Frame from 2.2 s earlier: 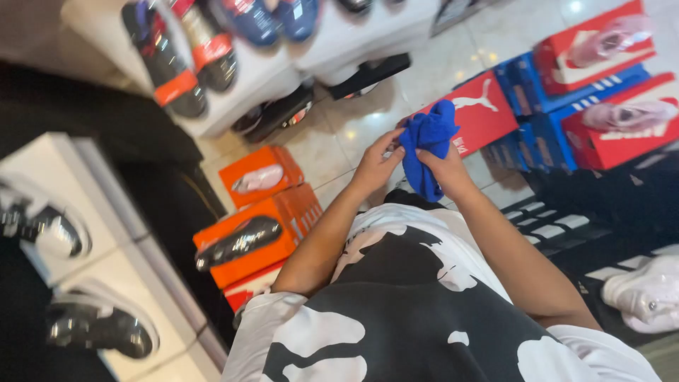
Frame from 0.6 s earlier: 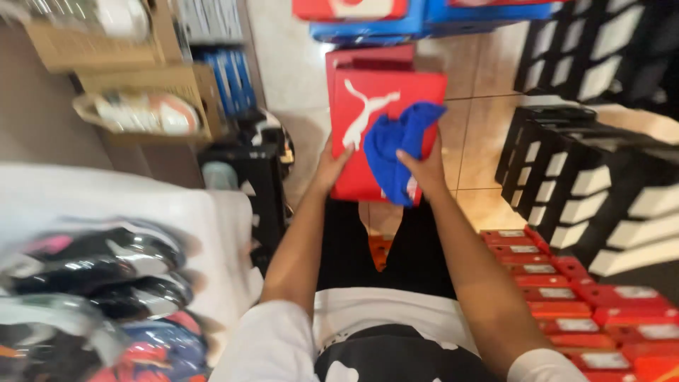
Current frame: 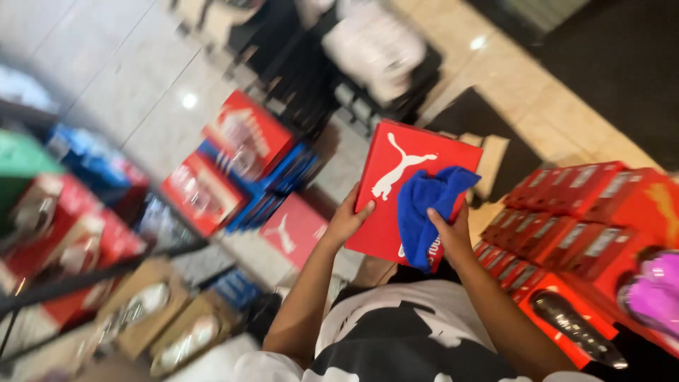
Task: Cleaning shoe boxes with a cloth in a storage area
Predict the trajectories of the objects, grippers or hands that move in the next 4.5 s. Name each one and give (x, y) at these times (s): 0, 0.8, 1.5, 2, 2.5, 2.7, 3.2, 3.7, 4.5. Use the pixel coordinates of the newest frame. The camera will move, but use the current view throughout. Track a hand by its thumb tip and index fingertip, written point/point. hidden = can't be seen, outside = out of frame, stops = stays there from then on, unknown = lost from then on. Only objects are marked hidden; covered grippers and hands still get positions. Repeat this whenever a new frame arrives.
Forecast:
blue cloth: (430, 209) (499, 134) (561, 102) (511, 100) (487, 135) (522, 149) (524, 142) (503, 161) (531, 156)
red Puma shoe box: (412, 193) (522, 117) (510, 129) (516, 128) (521, 116) (524, 120) (509, 131) (498, 136) (499, 129)
left hand: (383, 199)/(366, 179) (475, 113)/(471, 104) (469, 117)/(459, 109) (467, 107)/(463, 105) (476, 98)/(470, 94) (475, 102)/(470, 101) (459, 108)/(458, 108) (461, 106)/(451, 111) (473, 108)/(457, 103)
right hand: (427, 206)/(458, 189) (474, 147)/(484, 124) (554, 76)/(547, 93) (481, 113)/(493, 92) (460, 147)/(470, 132) (496, 154)/(507, 145) (498, 154)/(510, 142) (480, 176)/(487, 161) (532, 132)/(541, 137)

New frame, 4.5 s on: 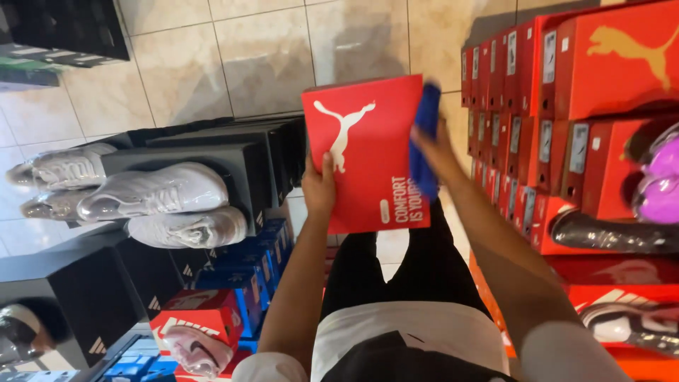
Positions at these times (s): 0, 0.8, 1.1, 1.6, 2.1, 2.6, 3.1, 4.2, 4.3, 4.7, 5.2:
blue cloth: (425, 143) (353, 225) (411, 216) (353, 269) (312, 205) (326, 119) (332, 121) (328, 228) (326, 197) (328, 163) (282, 185)
red Puma shoe box: (367, 156) (374, 152) (371, 152) (372, 160) (376, 159) (380, 155) (378, 157) (317, 159) (325, 153) (330, 158) (282, 190)
left hand: (327, 152)/(313, 146) (332, 150)/(316, 142) (332, 148)/(316, 140) (313, 166)/(304, 153) (303, 213)/(292, 201) (311, 113)/(312, 97) (316, 112)/(315, 100) (390, 254)/(329, 208) (314, 255)/(256, 210) (224, 192)/(222, 168) (195, 193)/(179, 162)
right hand: (402, 127)/(421, 103) (367, 212)/(355, 208) (397, 202)/(386, 198) (359, 254)/(355, 268) (389, 179)/(413, 152) (380, 177)/(413, 139) (375, 179)/(414, 135) (351, 227)/(333, 166) (347, 193)/(336, 154) (329, 154)/(331, 141) (277, 214)/(284, 193)

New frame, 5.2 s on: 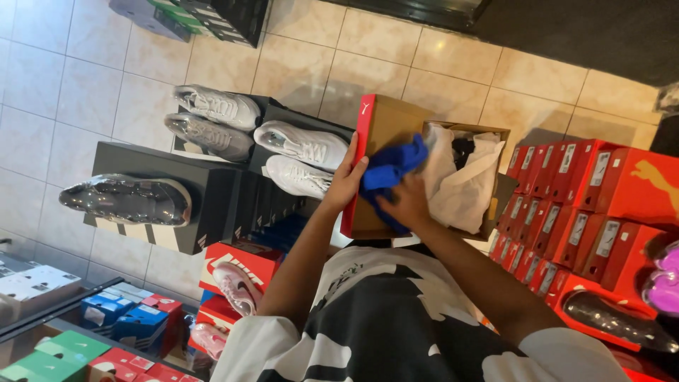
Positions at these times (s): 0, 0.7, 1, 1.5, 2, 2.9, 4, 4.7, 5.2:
blue cloth: (389, 178) (388, 148) (391, 153) (386, 155) (389, 170) (404, 179) (506, 247) (624, 299) (660, 298)
red Puma shoe box: (424, 173) (421, 177) (424, 180) (425, 179) (429, 179) (437, 181) (462, 185) (657, 185) outside
left hand: (366, 152)/(356, 129) (366, 159)/(358, 133) (367, 161)/(361, 134) (370, 163)/(362, 137) (371, 166)/(362, 140) (386, 179)/(376, 149) (453, 187)/(427, 184) (598, 190)/(576, 160) (660, 196)/(616, 172)
right hand: (376, 198)/(387, 185) (379, 151)/(385, 115) (378, 149)/(386, 120) (371, 173)/(387, 140) (361, 199)/(383, 156) (386, 193)/(398, 165) (485, 223)/(486, 223) (673, 273)/(629, 268) outside/(662, 261)

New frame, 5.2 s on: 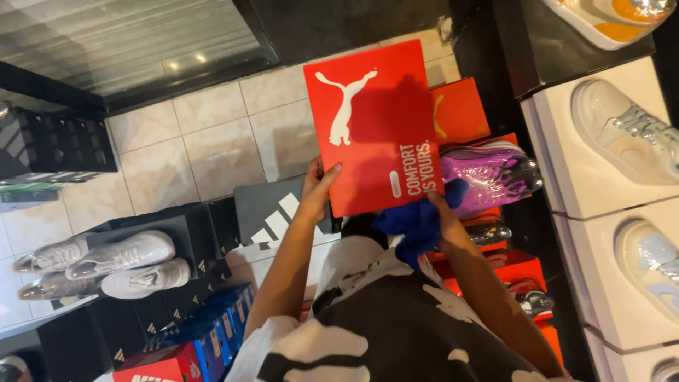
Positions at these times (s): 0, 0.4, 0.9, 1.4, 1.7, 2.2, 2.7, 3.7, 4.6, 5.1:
blue cloth: (419, 225) (412, 174) (407, 143) (402, 128) (402, 125) (364, 101) (391, 91) (320, 86) (310, 205) (313, 228)
red Puma shoe box: (373, 127) (391, 91) (392, 79) (397, 71) (382, 86) (345, 79) (380, 78) (381, 65) (381, 65) hidden
left hand: (342, 163)/(331, 153) (364, 104)/(355, 100) (360, 76)/(348, 75) outside/(306, 4) (329, 17)/(323, 28) (319, 32)/(313, 36) (370, 21)/(368, 25) (308, 83)/(320, 85) (335, 215)/(344, 219) (328, 239)/(332, 247)
right hand: (423, 189)/(418, 192) (428, 140)/(414, 158) (427, 99)/(419, 121) (421, 99)/(416, 107) (409, 93)/(411, 107) (366, 91)/(377, 99) (396, 81)/(398, 86) (340, 72)/(341, 87) (317, 200)/(315, 215) (315, 235)/(298, 241)

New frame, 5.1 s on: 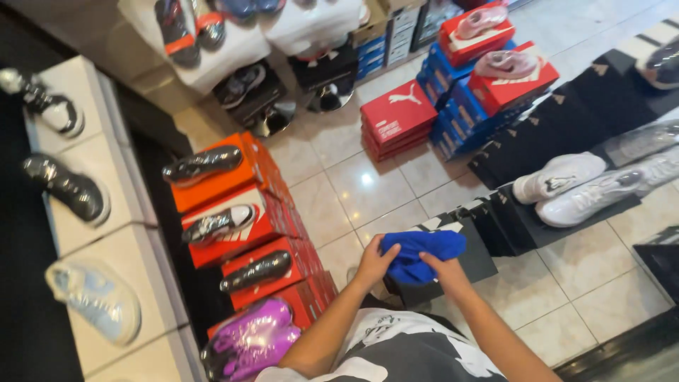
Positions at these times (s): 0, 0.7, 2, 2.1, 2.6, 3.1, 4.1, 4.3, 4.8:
blue cloth: (419, 255) (447, 199) (373, 115) (380, 123) (411, 103) (411, 113) (377, 214) (377, 259) (426, 297)
red Puma shoe box: (398, 114) (398, 114) (398, 114) (398, 114) (393, 110) (386, 111) (428, 167) (435, 232) (434, 261)
left hand: (401, 246)/(393, 235) (439, 183)/(436, 168) (374, 105)/(376, 106) (371, 111)/(371, 115) (372, 110)/(360, 126) (362, 102)/(359, 115) (465, 115)/(466, 118) (483, 203)/(485, 198) (468, 232)/(473, 222)
right hand: (417, 252)/(430, 237) (445, 195)/(451, 195) (374, 91)/(379, 107) (379, 104)/(387, 116) (405, 97)/(411, 107) (405, 102)/(412, 116) (397, 206)/(388, 230) (398, 260)/(385, 278) (434, 283)/(435, 301)

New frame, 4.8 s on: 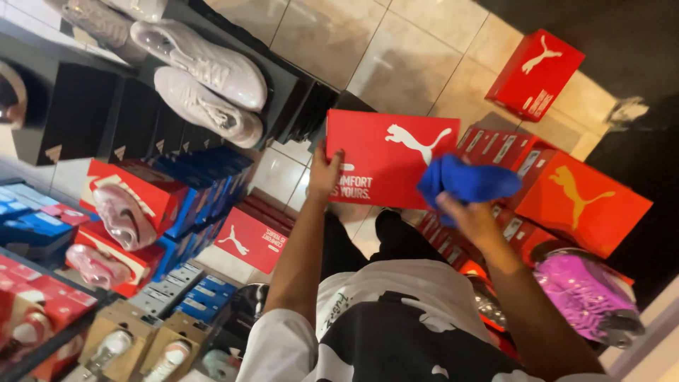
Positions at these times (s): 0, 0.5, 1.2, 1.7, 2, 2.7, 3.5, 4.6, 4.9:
blue cloth: (462, 186) (378, 172) (374, 120) (357, 118) (448, 123) (378, 158) (426, 164) (425, 209) (376, 189)
left hand: (342, 150)/(323, 142) (335, 147)/(326, 130) (347, 148)/(327, 135) (347, 151)/(334, 157) (343, 141)/(325, 129) (328, 150)/(334, 137) (333, 139)/(325, 123) stops
right hand: (443, 188)/(456, 167) (349, 179)/(354, 150) (351, 117)/(364, 125) (333, 107)/(336, 103) (433, 116)/(438, 113) (342, 177)/(334, 151) (399, 177)/(403, 156) (439, 196)/(450, 199) (385, 188)/(373, 182)

